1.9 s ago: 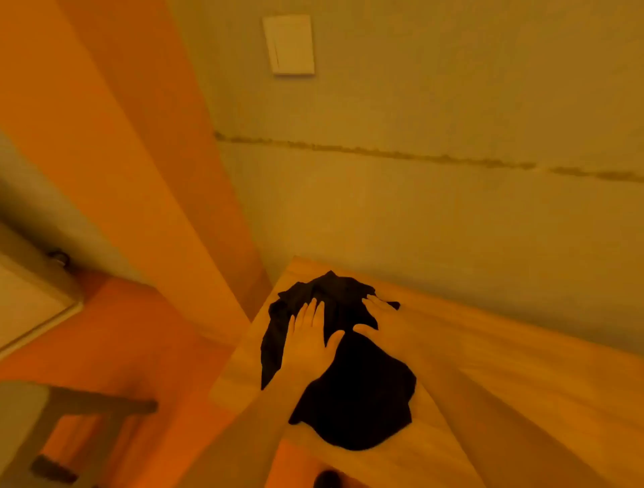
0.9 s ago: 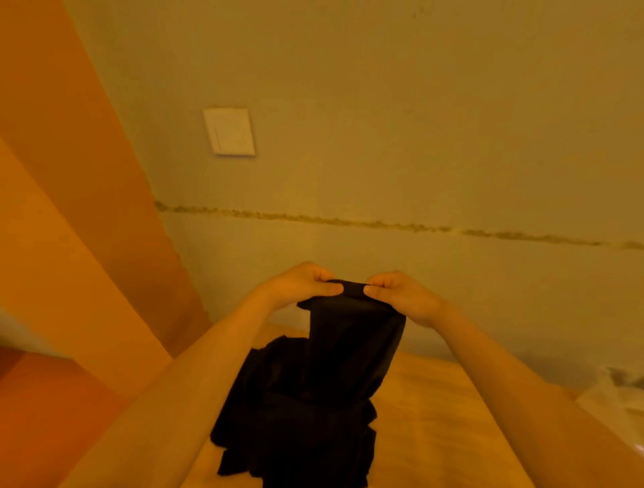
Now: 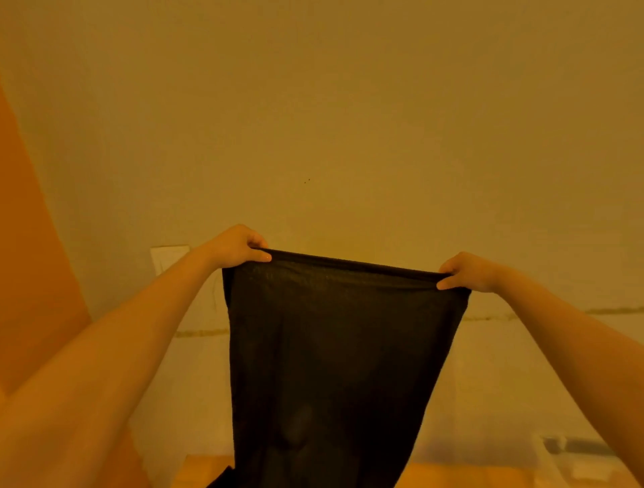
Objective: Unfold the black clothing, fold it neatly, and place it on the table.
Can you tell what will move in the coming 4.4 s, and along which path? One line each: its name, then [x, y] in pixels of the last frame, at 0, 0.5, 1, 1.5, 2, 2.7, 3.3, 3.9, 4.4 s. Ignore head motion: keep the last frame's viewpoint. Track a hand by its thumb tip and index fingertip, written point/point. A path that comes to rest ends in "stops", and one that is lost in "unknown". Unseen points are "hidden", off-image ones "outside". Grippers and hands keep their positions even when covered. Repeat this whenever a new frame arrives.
black sleeveless top: [337, 362] [373, 341] [401, 327] [410, 340] [420, 343] outside outside outside outside
left hand: [269, 255]/[271, 259] [279, 238]/[271, 244] [297, 237]/[298, 239] [298, 257]/[298, 257] [314, 265]/[314, 265] outside outside outside [330, 464]/[332, 467]
right hand: [437, 286]/[443, 292] [464, 236]/[469, 242] [514, 233]/[512, 236] [516, 246]/[515, 249] [516, 266]/[512, 265] outside outside outside [524, 455]/[528, 461]

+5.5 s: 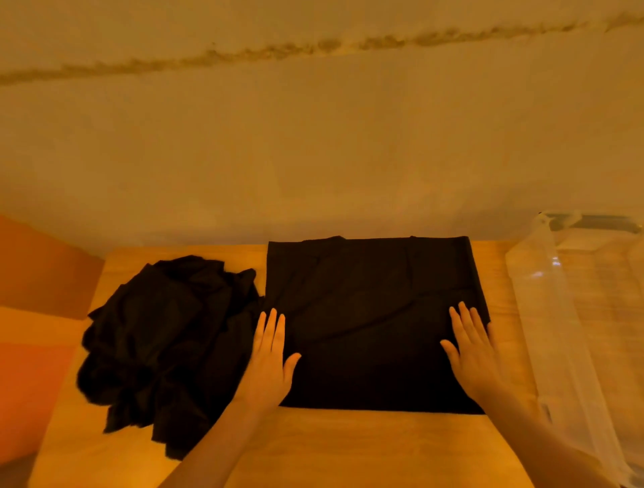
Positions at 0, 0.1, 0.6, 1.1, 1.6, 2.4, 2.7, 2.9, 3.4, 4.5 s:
black sleeveless top: [374, 324] [372, 328] [377, 329] [381, 331] [380, 321] [375, 317] [375, 318] [375, 326] [374, 367] [373, 368]
left hand: [303, 352]/[280, 314] [296, 365]/[273, 322] [303, 294]/[287, 266] [285, 251]/[279, 240] [278, 235]/[278, 233] [305, 324]/[292, 300] [314, 372]/[301, 346] [306, 406]/[294, 374] [278, 448]/[256, 413] [269, 439]/[275, 439]
right hand: [445, 339]/[456, 307] [447, 342]/[456, 309] [451, 272]/[466, 249] [459, 239]/[460, 240] [472, 225]/[467, 224] [453, 307]/[459, 284] [433, 362]/[435, 324] [448, 393]/[455, 363] [493, 443]/[505, 417] [495, 428]/[496, 425]

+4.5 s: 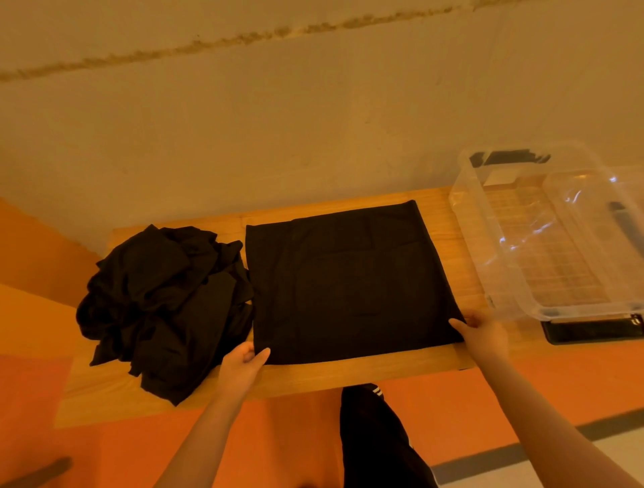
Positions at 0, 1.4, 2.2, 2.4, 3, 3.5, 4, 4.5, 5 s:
black sleeveless top: [348, 284] [350, 303] [376, 317] [374, 320] [364, 401] [355, 295] [352, 253] stops
left hand: [268, 349]/[272, 348] [284, 427]/[290, 358] [219, 269]/[227, 270] [192, 234]/[192, 237] [174, 304]/[177, 306] [275, 222]/[274, 224] [305, 225]/[298, 207] [293, 289]/[275, 275] [291, 339]/[279, 315]
right hand: [452, 318]/[454, 318] [446, 364]/[446, 330] [537, 278]/[530, 286] [591, 231]/[585, 233] outside/[631, 270] [428, 198]/[427, 200] [389, 205]/[398, 187] [410, 255]/[423, 237] [432, 308]/[439, 295]

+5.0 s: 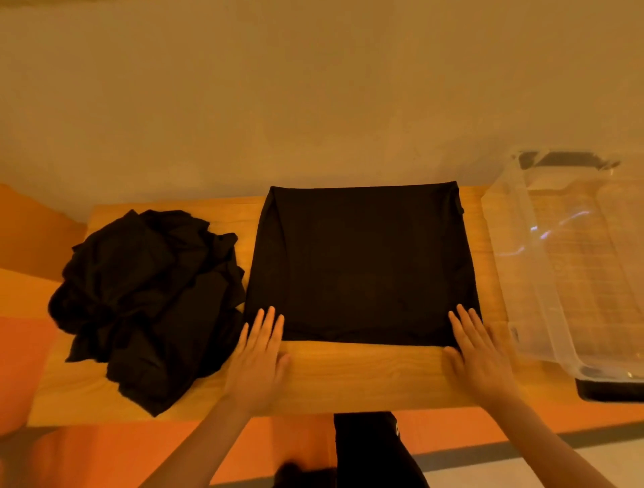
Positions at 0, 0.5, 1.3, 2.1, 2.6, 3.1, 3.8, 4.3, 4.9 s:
black sleeveless top: [362, 265] [368, 289] [368, 336] [368, 303] [365, 302] [366, 302] [371, 322] [371, 353] [368, 301]
left hand: [285, 353]/[274, 322] [320, 394]/[306, 344] [283, 414]/[299, 403] [290, 304]/[293, 309] [276, 301]/[280, 289] [268, 289]/[273, 287] [243, 333]/[251, 334] [244, 391]/[252, 405] [267, 262]/[272, 261]
right hand: [446, 336]/[455, 316] [431, 368]/[441, 333] [493, 436]/[463, 407] [463, 310]/[445, 301] [464, 303]/[441, 310] [472, 318]/[481, 318] [525, 354]/[535, 351] [527, 414]/[542, 419] [487, 265]/[501, 269]

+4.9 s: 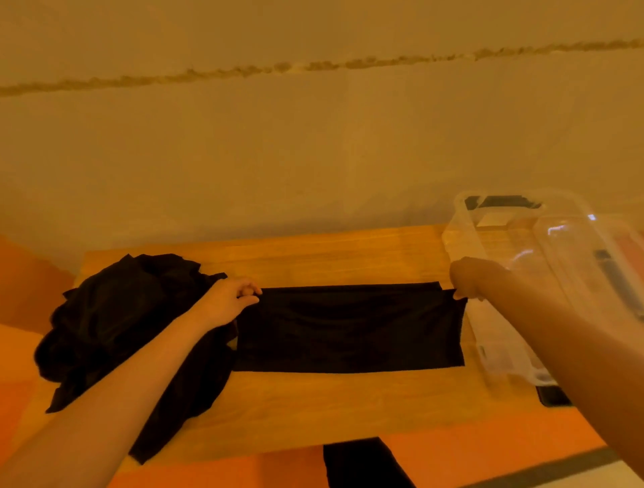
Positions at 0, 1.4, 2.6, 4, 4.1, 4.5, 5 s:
black sleeveless top: [350, 328] [348, 316] [344, 324] [346, 365] [346, 352] [336, 322] [337, 321]
left hand: [257, 297]/[262, 295] [308, 312]/[282, 286] [356, 351]/[344, 316] [320, 375]/[326, 379] [317, 337]/[321, 340] [310, 277]/[308, 270] [314, 288]/[310, 279]
right hand: [449, 289]/[461, 293] [386, 295]/[387, 284] [407, 392]/[411, 356] [390, 365]/[381, 372] [383, 328]/[375, 332] [351, 286]/[348, 272] [352, 287]/[352, 276]

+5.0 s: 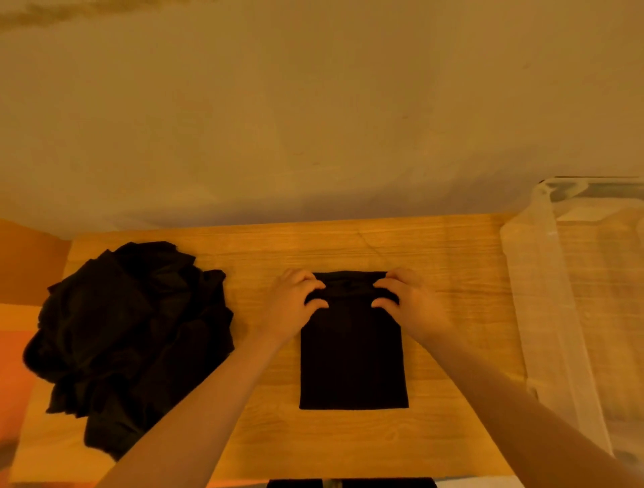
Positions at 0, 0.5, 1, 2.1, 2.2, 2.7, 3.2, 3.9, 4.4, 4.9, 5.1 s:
black sleeveless top: [352, 340] [353, 336] [354, 328] [354, 320] [354, 321] [353, 317] [351, 316] [349, 314] [349, 301] [351, 291] [349, 291]
left hand: [327, 298]/[324, 283] [320, 275]/[318, 277] [318, 262]/[319, 266] [309, 255]/[309, 256] [307, 256]/[306, 257] [301, 255]/[297, 257] [345, 298]/[330, 260] [317, 383]/[321, 365] [306, 281]/[311, 282] [297, 261]/[284, 251] [336, 293]/[329, 271]
right hand: [374, 298]/[375, 281] [376, 276]/[377, 274] [378, 263]/[380, 263] [390, 257]/[394, 258] [389, 259]/[393, 259] [385, 253]/[392, 251] [356, 280]/[364, 256] [391, 380]/[380, 345] [385, 283]/[380, 286] [391, 268]/[408, 256] [364, 276]/[367, 256]

